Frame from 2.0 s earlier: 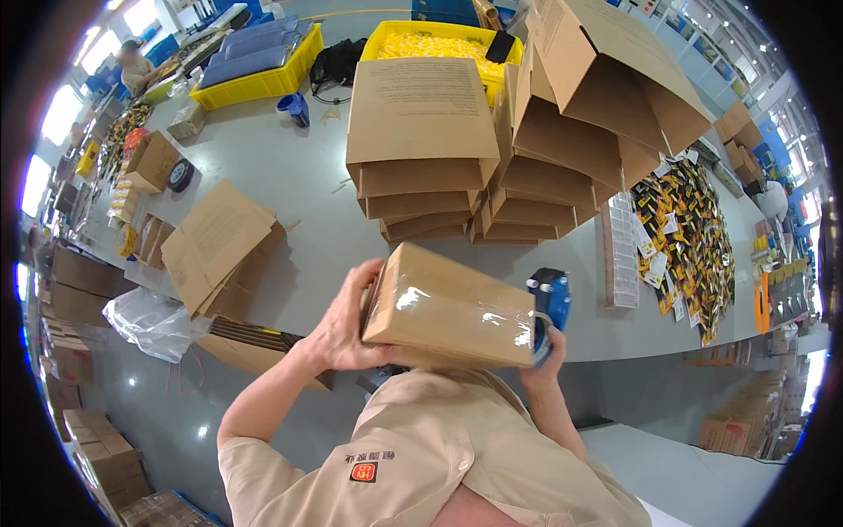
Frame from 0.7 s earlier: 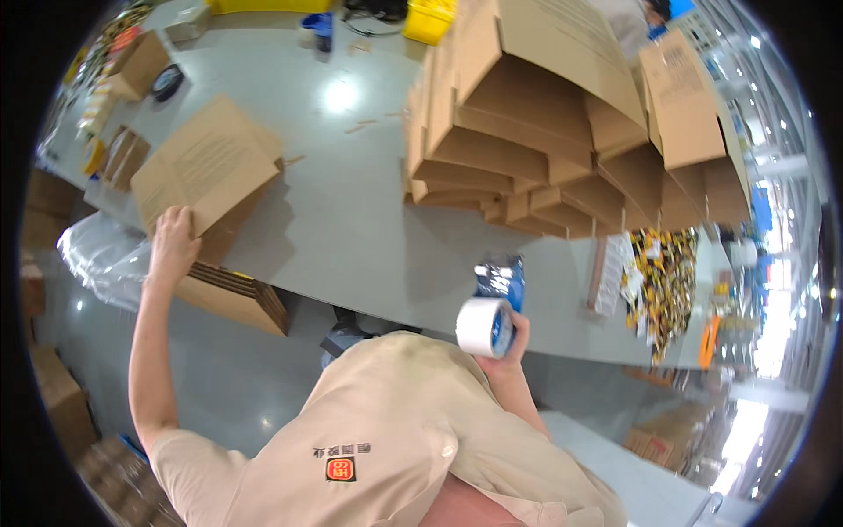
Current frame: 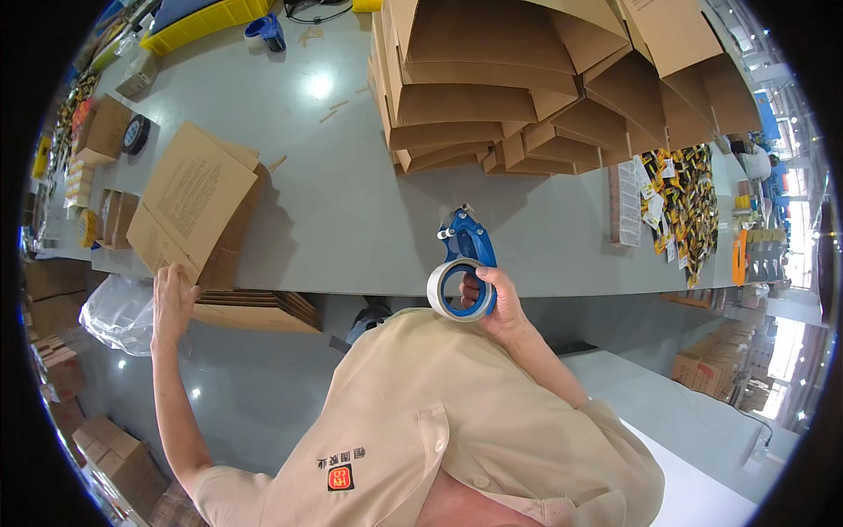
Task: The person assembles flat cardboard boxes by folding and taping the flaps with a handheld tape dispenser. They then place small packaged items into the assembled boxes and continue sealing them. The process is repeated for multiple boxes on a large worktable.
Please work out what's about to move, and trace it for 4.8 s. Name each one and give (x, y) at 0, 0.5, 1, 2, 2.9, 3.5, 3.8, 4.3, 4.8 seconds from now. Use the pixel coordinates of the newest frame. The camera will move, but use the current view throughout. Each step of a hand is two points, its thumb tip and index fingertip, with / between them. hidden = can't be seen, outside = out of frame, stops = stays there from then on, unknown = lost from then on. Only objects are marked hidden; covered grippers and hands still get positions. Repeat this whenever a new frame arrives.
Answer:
blue tape dispenser: (462, 266) (457, 281) (451, 292) (566, 241) (540, 270) (505, 276) (454, 283) (520, 278) (532, 252)
brown cardboard box: (188, 200) (188, 203) (193, 205) (443, 292) (467, 270) (448, 267) (408, 266) (435, 269) (439, 256)
left hand: (192, 292)/(178, 263) (187, 289)/(178, 266) (174, 274)/(173, 265) (403, 268)/(385, 230) (436, 252)/(421, 209) (400, 244)/(413, 268) (366, 241)/(374, 267) (381, 245)/(370, 242) (393, 238)/(363, 219)
right hand: (479, 271)/(468, 265) (477, 284)/(459, 265) (474, 305)/(449, 263) (558, 249)/(591, 224) (548, 301)/(558, 239) (531, 303)/(513, 245) (503, 308)/(481, 248) (539, 288)/(526, 266) (541, 258)/(534, 259)

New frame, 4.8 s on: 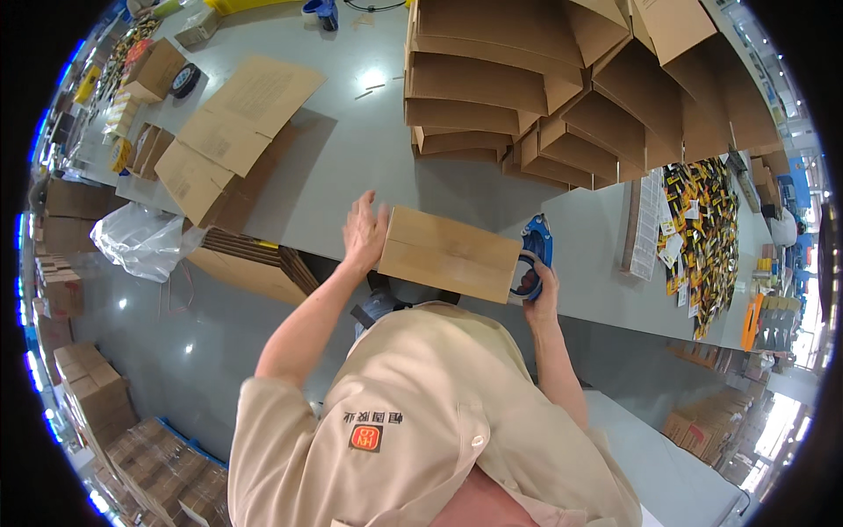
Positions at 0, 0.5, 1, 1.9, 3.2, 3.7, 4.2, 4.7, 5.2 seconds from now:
blue tape dispenser: (533, 257) (453, 245) (339, 202) stops
brown cardboard box: (448, 254) (384, 256) (224, 250) outside outside hidden hidden hidden hidden
stack of open cardboard boxes: (632, 112) (632, 112) (632, 112) (632, 112) (632, 112) (632, 112) (632, 112) (658, 118) (667, 175)
long stack of white label sheets: (643, 225) (643, 225) (643, 225) (643, 225) (613, 219) (613, 218) (615, 229) stops
left hand: (399, 216)/(375, 194) (321, 295)/(305, 229) (155, 287)/(158, 266) unknown
right hand: (543, 265)/(536, 267) (470, 236)/(463, 249) (343, 227)/(334, 204) (514, 295)/(531, 276) (578, 279)/(603, 255) (591, 290)/(607, 253) (672, 249)/(703, 211) (709, 105)/(708, 96) (667, 125)/(664, 118)

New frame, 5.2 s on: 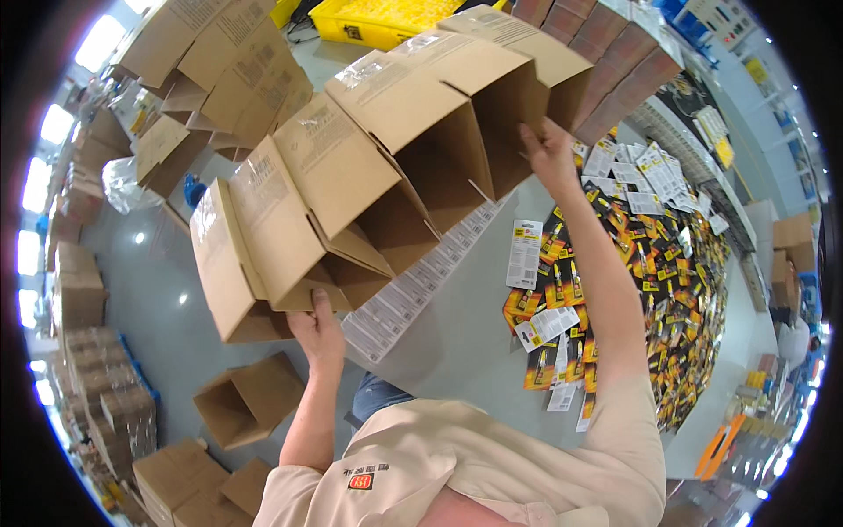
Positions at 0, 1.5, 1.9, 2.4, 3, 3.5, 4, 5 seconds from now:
stack of open cardboard boxes: (382, 178) (385, 200) (385, 200) (385, 200) (385, 200) (385, 200) (385, 200) hidden
glue blister card: (524, 254) (499, 305) (435, 359) (437, 352) (431, 366) (470, 320) hidden hidden
glue blister card: (547, 327) (547, 327) (547, 327) (537, 329) (450, 344) (460, 345) (462, 323) hidden
left hand: (327, 288)/(323, 282) (433, 340)/(425, 322) (442, 337)/(451, 317) (448, 328)/(453, 312) (452, 331)/(452, 328) (471, 319)/(473, 311) (470, 296)/(463, 279) (633, 505)/(633, 501)
right hand: (522, 130)/(519, 121) (487, 298)/(494, 291) (526, 312)/(560, 299) (525, 305)/(555, 283) (443, 366)/(461, 347) (446, 348)/(447, 341) (500, 399)/(497, 398) outside

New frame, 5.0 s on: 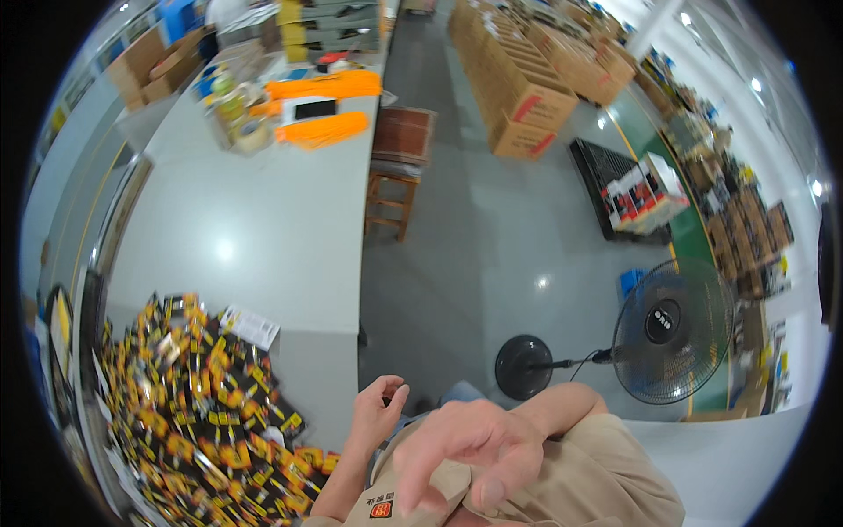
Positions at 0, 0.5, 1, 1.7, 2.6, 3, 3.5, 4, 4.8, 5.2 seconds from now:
left hand: (405, 389)/(400, 382) (459, 237)/(451, 228) (391, 84)/(383, 84) (402, 61)/(405, 65) (507, 77)/(510, 82) (505, 81)/(506, 84) (504, 79)/(504, 83) (501, 87)/(500, 91) (501, 104)/(499, 110) (488, 87)/(490, 96)
right hand: (474, 511)/(411, 500) (581, 130)/(548, 128) (503, 45)/(496, 44) (473, 66)/(478, 69) (501, 72)/(485, 83) (503, 75)/(481, 87) (500, 75)/(478, 86) (489, 85)/(474, 88) (491, 107)/(485, 99) (480, 90)/(474, 94)

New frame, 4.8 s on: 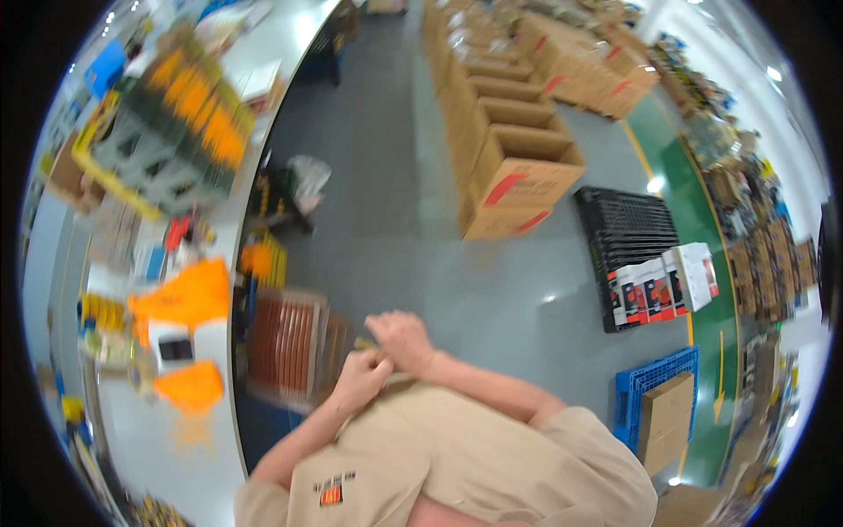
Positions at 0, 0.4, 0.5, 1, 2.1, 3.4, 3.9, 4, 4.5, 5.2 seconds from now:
left hand: (387, 362)/(384, 376) (358, 338)/(364, 353) (346, 335)/(352, 349) (306, 324)/(314, 341) (284, 398)/(296, 380) outside outside outside outside unknown
right hand: (380, 344)/(372, 324) (349, 333)/(343, 332) (339, 332)/(331, 333) (303, 324)/(295, 310) (238, 343)/(233, 344) outside outside outside outside outside

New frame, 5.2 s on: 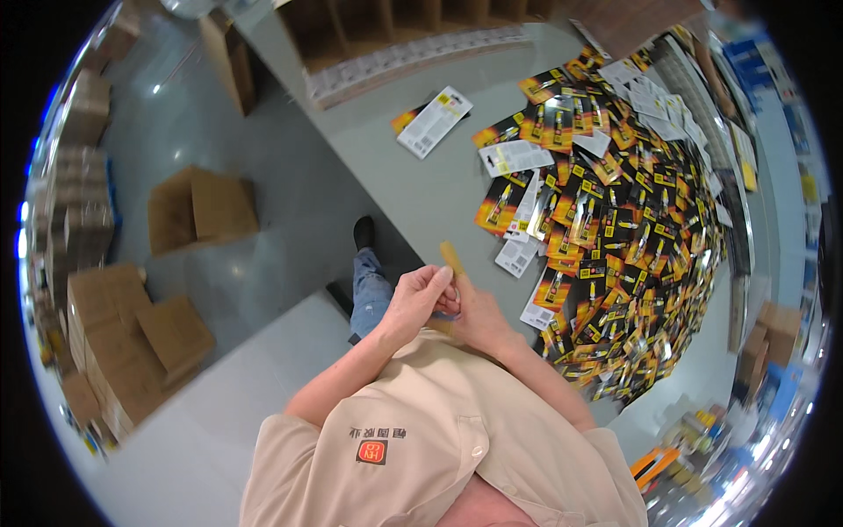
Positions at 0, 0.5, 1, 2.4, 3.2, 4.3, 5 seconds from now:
glue blister card: (411, 120) (411, 120) (411, 120) (411, 120) (411, 120) (411, 120) (348, 163)
left hand: (452, 273)/(454, 292) (390, 226)/(393, 235) (374, 152)/(377, 162) (374, 131)/(377, 149) (391, 146)/(379, 151) (382, 124)/(379, 140) (354, 129)/(371, 125)
right hand: (434, 321)/(444, 271) (375, 179)/(432, 144) (440, 143)/(436, 129) (375, 135)/(373, 130) (399, 122)/(383, 114) (419, 134)/(437, 124) (414, 142)/(420, 148)

